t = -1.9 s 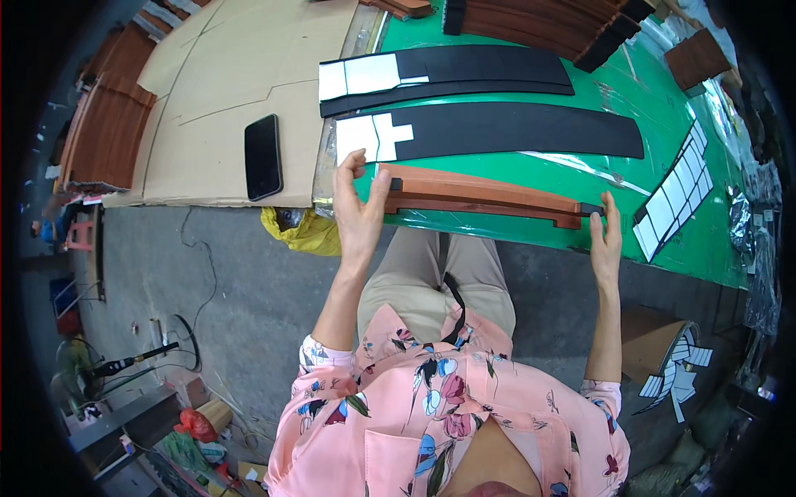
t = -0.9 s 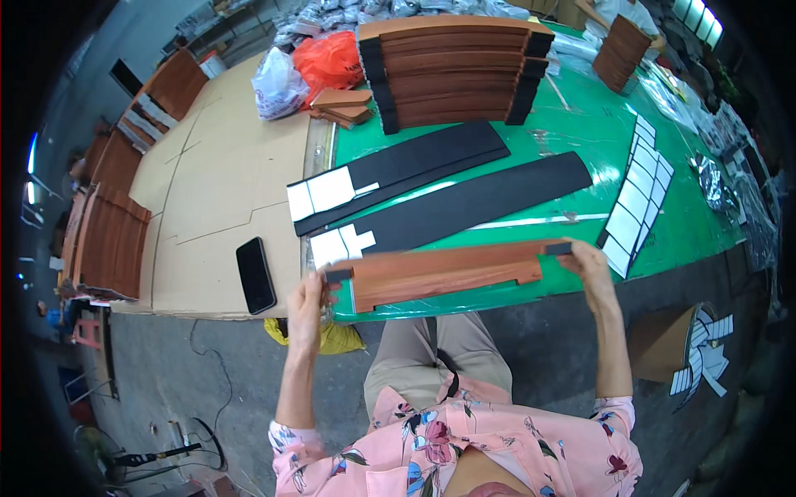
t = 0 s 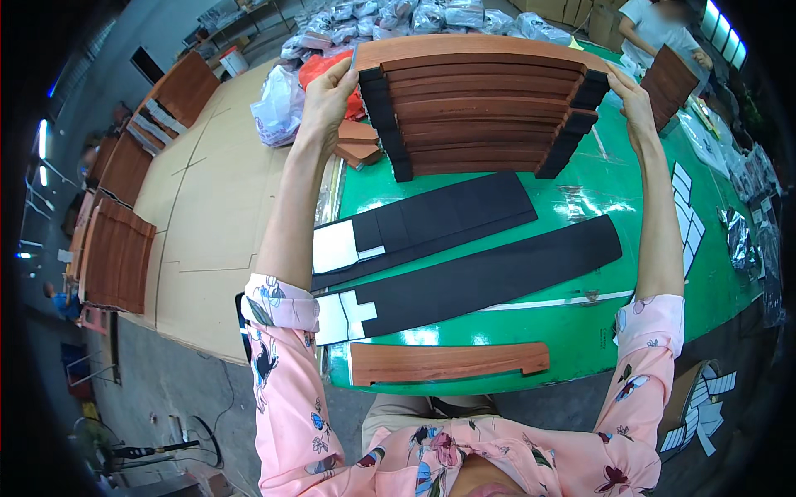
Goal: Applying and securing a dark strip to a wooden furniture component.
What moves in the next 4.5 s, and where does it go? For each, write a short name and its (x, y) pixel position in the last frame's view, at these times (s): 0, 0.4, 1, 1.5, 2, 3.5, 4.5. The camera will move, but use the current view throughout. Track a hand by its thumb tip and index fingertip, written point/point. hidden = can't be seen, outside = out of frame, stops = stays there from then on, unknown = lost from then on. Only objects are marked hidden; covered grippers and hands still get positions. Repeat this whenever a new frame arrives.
curved wooden rail: (450, 360) (450, 360) (450, 360) (445, 367) (429, 373) stops
left hand: (361, 69)/(356, 59) (366, 74)/(358, 64) (319, 353)/(318, 334) (357, 386)/(343, 361) (337, 367)/(331, 346) (376, 328)/(373, 312) (361, 268)/(362, 259)
right hand: (609, 73)/(607, 63) (613, 77)/(609, 67) (595, 324)/(591, 324) (557, 357)/(567, 335) (561, 343)/(570, 322) (395, 273)/(395, 278) (412, 275)/(408, 280)

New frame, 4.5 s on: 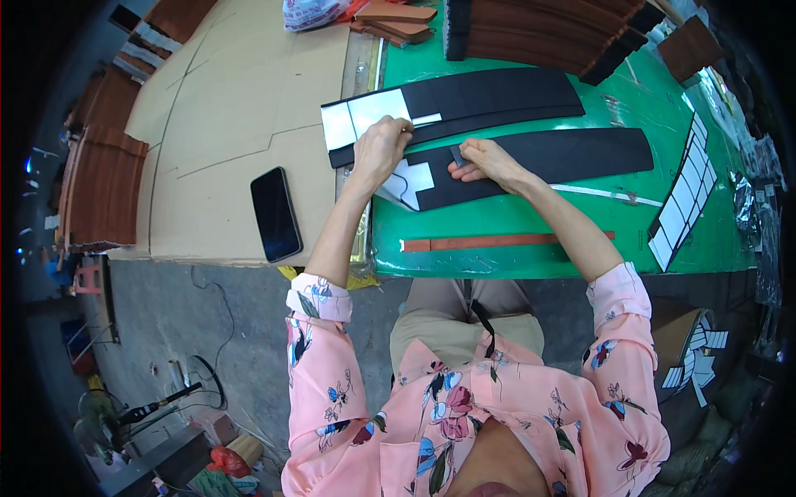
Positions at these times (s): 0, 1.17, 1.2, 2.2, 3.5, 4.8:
small black foam pad: (458, 155) (461, 89) (462, 88) (428, 257) (411, 245) (414, 246)
short black foam strip: hidden (378, 84) (375, 86) hidden hidden (427, 299)
left hand: (408, 138)/(408, 129) (375, 88)/(380, 86) (367, 91)/(373, 88) (414, 297)/(415, 280) unknown
right hand: (463, 148)/(455, 157) (464, 85)/(455, 89) (465, 85)/(456, 90) (443, 262)/(439, 243) (431, 251)/(430, 238) (442, 316)/(433, 295)

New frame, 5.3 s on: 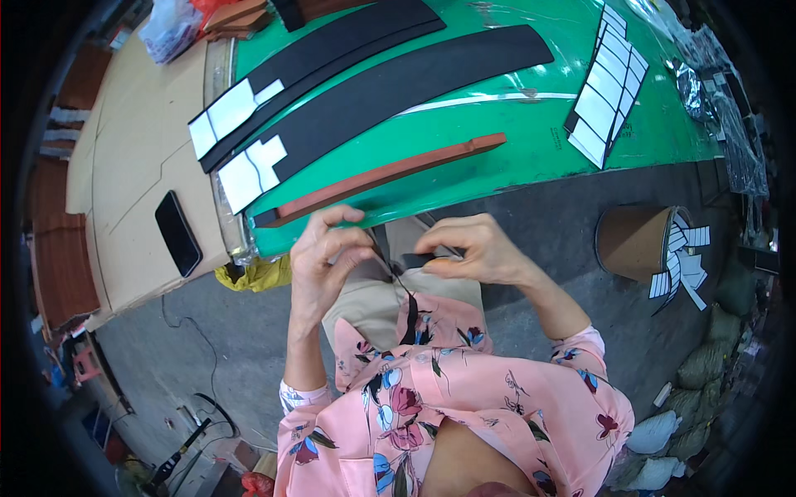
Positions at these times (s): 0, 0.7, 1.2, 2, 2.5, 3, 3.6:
short black foam strip: (379, 252) (460, 151) (461, 150) (473, 146) (486, 141) stops
small black foam pad: (417, 260) (487, 144) (481, 146) hidden hidden hidden hidden
left hand: (371, 247)/(365, 236) (469, 159)/(464, 143) (468, 159)/(463, 143) (472, 156)/(463, 141) (470, 154)/(474, 139) stops
right hand: (430, 267)/(422, 247) (500, 152)/(498, 138) (494, 152)/(491, 139) (494, 152)/(490, 137) (501, 146)/(500, 133) stops

